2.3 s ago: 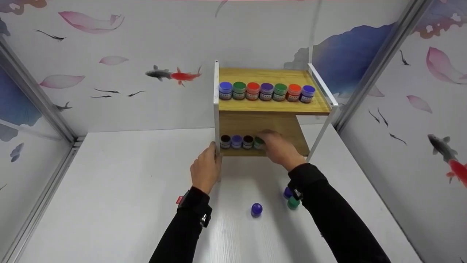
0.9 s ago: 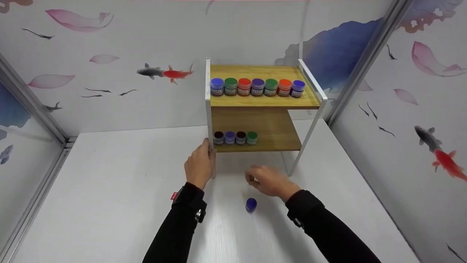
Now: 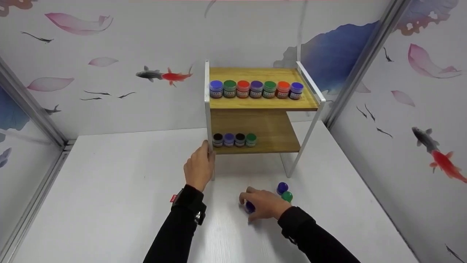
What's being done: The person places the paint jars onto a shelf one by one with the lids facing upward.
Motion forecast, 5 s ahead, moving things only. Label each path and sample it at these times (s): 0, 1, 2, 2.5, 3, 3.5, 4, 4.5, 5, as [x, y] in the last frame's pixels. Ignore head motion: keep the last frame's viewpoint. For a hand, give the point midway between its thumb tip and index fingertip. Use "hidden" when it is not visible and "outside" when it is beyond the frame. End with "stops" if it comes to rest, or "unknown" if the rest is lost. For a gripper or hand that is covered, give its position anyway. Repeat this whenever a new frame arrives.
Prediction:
purple-lidded paint jar: [250, 207] [250, 203] [249, 198] [249, 195] [249, 194] [252, 190] [255, 184] [260, 175] [263, 165]
right hand: [248, 213] [251, 204] [251, 199] [252, 194] [252, 193] [252, 190] [255, 183] [260, 174] [263, 167]

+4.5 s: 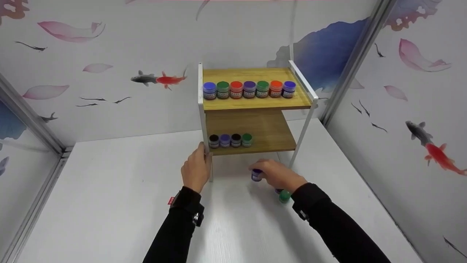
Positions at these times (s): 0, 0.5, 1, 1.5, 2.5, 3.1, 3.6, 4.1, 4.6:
purple-lidded paint jar: [257, 175] [260, 164] [262, 155] [262, 144] [258, 140] stops
right hand: [257, 174] [259, 166] [261, 156] [266, 145] [260, 139] [261, 135] [260, 160] [265, 179] [274, 181]

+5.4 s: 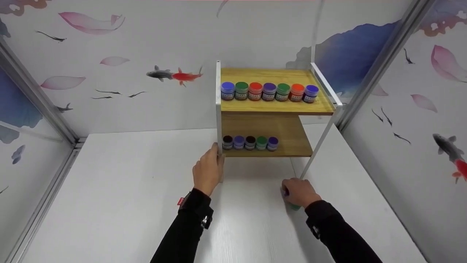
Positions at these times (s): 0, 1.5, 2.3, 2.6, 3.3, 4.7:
purple-lidded paint jar: [286, 191] [284, 187] [285, 188] [285, 187] [285, 186] [290, 174]
right hand: [288, 195] [285, 188] [286, 189] [288, 186] [287, 185] [291, 175]

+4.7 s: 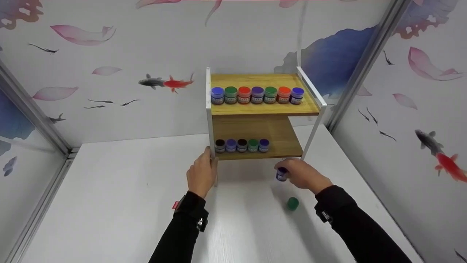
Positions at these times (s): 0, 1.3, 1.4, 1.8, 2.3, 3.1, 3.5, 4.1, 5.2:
purple-lidded paint jar: [282, 174] [281, 148] [280, 148] [277, 146] stops
right hand: [283, 175] [281, 148] [280, 147] [278, 145] [278, 144] [280, 140] [287, 155] [282, 188] [290, 207]

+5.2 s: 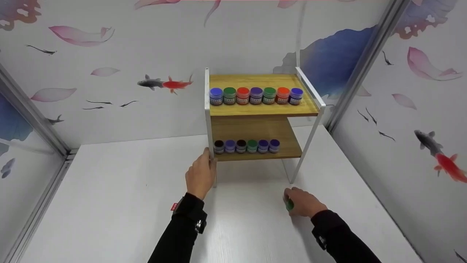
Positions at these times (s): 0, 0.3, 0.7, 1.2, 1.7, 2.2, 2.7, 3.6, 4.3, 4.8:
green-lidded paint jar: [290, 205] [290, 200] [293, 198] [291, 197] [288, 196] [287, 193] [288, 193] [289, 192] [290, 181] [291, 174]
right hand: [290, 208] [291, 203] [294, 199] [293, 197] [291, 195] [288, 193] [290, 192] [290, 190] [290, 179] [292, 173]

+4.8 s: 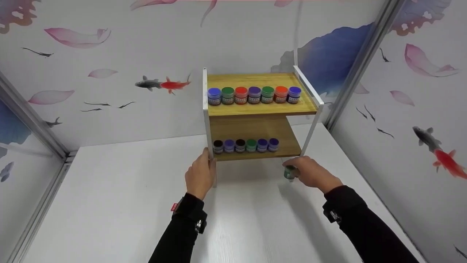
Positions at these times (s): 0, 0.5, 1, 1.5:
green-lidded paint jar: [290, 172] [292, 162] [290, 150] [285, 145]
right hand: [291, 171] [292, 159] [291, 150] [285, 144]

